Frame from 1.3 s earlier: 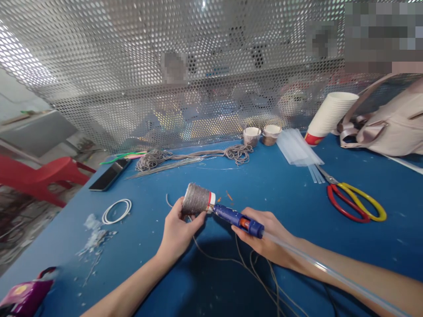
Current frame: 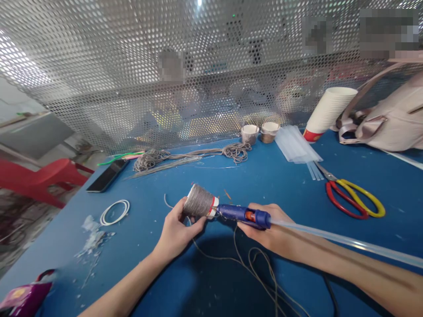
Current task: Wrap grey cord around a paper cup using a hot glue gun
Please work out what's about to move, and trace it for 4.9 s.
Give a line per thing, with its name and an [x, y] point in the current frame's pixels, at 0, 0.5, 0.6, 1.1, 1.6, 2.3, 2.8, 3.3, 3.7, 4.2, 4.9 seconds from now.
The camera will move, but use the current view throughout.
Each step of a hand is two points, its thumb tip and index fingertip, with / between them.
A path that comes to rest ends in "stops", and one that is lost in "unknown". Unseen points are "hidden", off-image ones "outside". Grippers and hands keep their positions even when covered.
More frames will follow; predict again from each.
paper cup wrapped in grey cord: [201, 203] [201, 204] [202, 204] [200, 201] [200, 201] [204, 206] [205, 211] [208, 219] stops
blue hot glue gun: [243, 215] [245, 210] [246, 206] [249, 173] [235, 173] [240, 175] stops
length of grey cord: [247, 262] [247, 262] [247, 262] [247, 262] [247, 262] [253, 262] [254, 267] [256, 272] stops
left hand: [205, 215]/[201, 209] [205, 217]/[201, 211] [205, 218]/[201, 211] [204, 214]/[198, 205] [204, 213]/[200, 206] [206, 221]/[200, 213] [212, 223]/[202, 211] [218, 230]/[207, 214] [220, 232]/[210, 214] [218, 230]/[207, 215] [217, 229]/[206, 220]
right hand: [241, 221]/[253, 227] [242, 218]/[253, 224] [243, 215]/[250, 221] [242, 182]/[243, 190] [234, 180]/[237, 177] [216, 230]/[223, 211] [225, 224]/[226, 231] stops

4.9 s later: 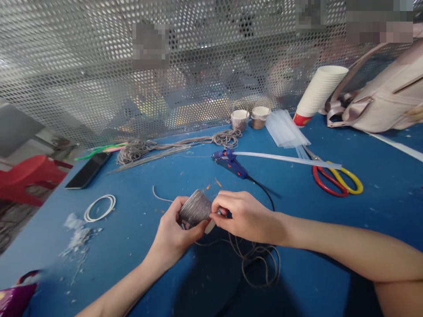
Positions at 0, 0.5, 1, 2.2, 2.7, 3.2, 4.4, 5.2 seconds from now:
paper cup wrapped in grey cord: [196, 210] [195, 208] [195, 209] [196, 207] [200, 206] [202, 200] [197, 201] [194, 197]
left hand: [207, 218]/[196, 209] [206, 217]/[194, 210] [204, 216]/[194, 210] [200, 218]/[188, 206] [185, 201]/[196, 196] [199, 212]/[195, 186] [196, 214]/[193, 194] [197, 212]/[194, 193]
right hand: [214, 214]/[217, 220] [212, 213]/[216, 217] [211, 212]/[218, 215] [207, 219]/[206, 200] [208, 230]/[200, 188] [208, 219]/[202, 190] [217, 190]/[216, 197] [211, 209]/[209, 207]

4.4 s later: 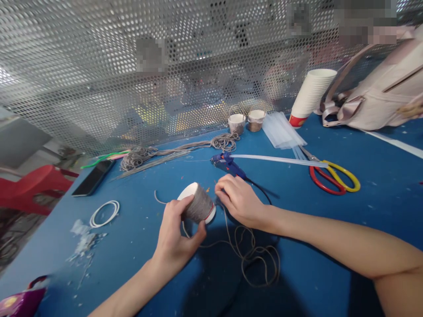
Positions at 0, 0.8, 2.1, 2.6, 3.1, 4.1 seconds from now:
paper cup wrapped in grey cord: [198, 203] [194, 200] [192, 197] [194, 198] [193, 193] [194, 177]
blue hot glue gun: [229, 166] [229, 166] [229, 166] [229, 166] [229, 166] [230, 174]
left hand: [197, 217]/[193, 197] [198, 214]/[193, 196] [194, 213]/[180, 195] [193, 213]/[180, 194] [193, 207]/[182, 189] [197, 185]/[184, 170]
right hand: [216, 193]/[216, 199] [212, 211]/[209, 209] [207, 216]/[212, 213] [209, 237]/[220, 232] [236, 175]/[236, 167] [228, 184]/[226, 171]

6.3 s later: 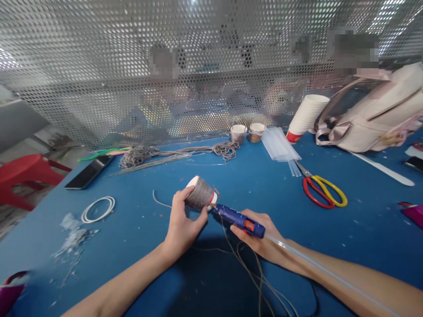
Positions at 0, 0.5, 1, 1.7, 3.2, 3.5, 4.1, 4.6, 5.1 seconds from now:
blue hot glue gun: [239, 220] [237, 222] [237, 221] [239, 221] [246, 212] [246, 215] [244, 218] [247, 218] [231, 173]
left hand: [202, 206]/[194, 187] [201, 206]/[192, 188] [201, 205]/[193, 189] [199, 207]/[191, 189] [196, 211]/[186, 189] [195, 212]/[186, 192] [196, 212]/[187, 194] [196, 208]/[187, 189] [196, 206]/[185, 187]
right hand: [232, 227]/[235, 227] [231, 227]/[234, 227] [232, 227]/[235, 228] [233, 224]/[238, 227] [239, 219]/[253, 228] [238, 222]/[253, 232] [237, 224]/[251, 232] [239, 224]/[248, 230] [229, 177]/[232, 177]

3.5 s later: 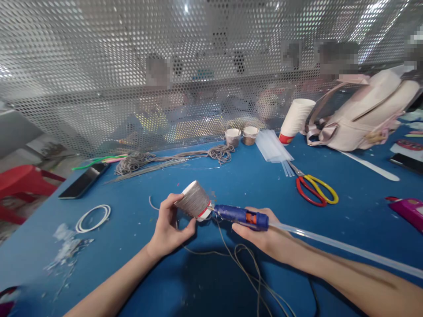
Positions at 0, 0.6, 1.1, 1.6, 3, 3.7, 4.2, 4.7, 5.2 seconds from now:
paper cup wrapped in grey cord: [195, 201] [195, 199] [194, 197] [192, 197] [198, 205] [199, 206] [199, 208] stops
blue hot glue gun: [241, 217] [240, 220] [242, 220] [227, 177] [232, 181] stops
length of grey cord: [241, 262] [241, 262] [241, 262] [241, 262] [247, 268] stops
left hand: [192, 217]/[182, 196] [193, 216]/[183, 199] [193, 213]/[183, 194] [193, 211]/[182, 192] [201, 219]/[195, 201] [201, 221]/[196, 203] [201, 222]/[194, 202] [199, 221]/[190, 203] [198, 222]/[188, 201]
right hand: [235, 224]/[249, 233] [233, 226]/[247, 234] [235, 227]/[245, 232] [225, 180]/[228, 180] [213, 217]/[211, 221] [213, 218]/[214, 220] [213, 217]/[216, 220] stops

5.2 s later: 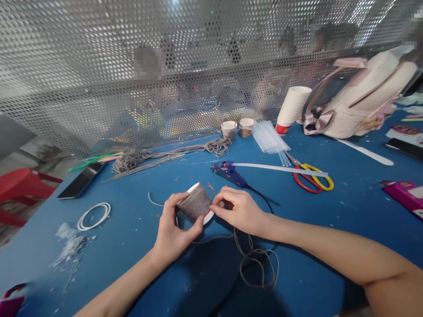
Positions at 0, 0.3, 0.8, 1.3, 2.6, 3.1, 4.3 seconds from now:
paper cup wrapped in grey cord: [196, 203] [196, 204] [195, 205] [195, 207] [199, 199] [198, 202] [192, 195]
length of grey cord: [246, 253] [246, 253] [246, 252] [246, 251] [247, 254] [247, 254] [246, 242]
left hand: [197, 214]/[186, 196] [197, 215]/[187, 196] [195, 215]/[184, 196] [176, 204]/[184, 200] [198, 212]/[194, 189] [200, 213]/[197, 190] [193, 206]/[185, 185]
right hand: [212, 207]/[215, 210] [211, 207]/[215, 209] [212, 205]/[215, 209] [209, 208]/[214, 210] [210, 214]/[206, 194] [209, 211]/[207, 199] [249, 180]/[248, 182]

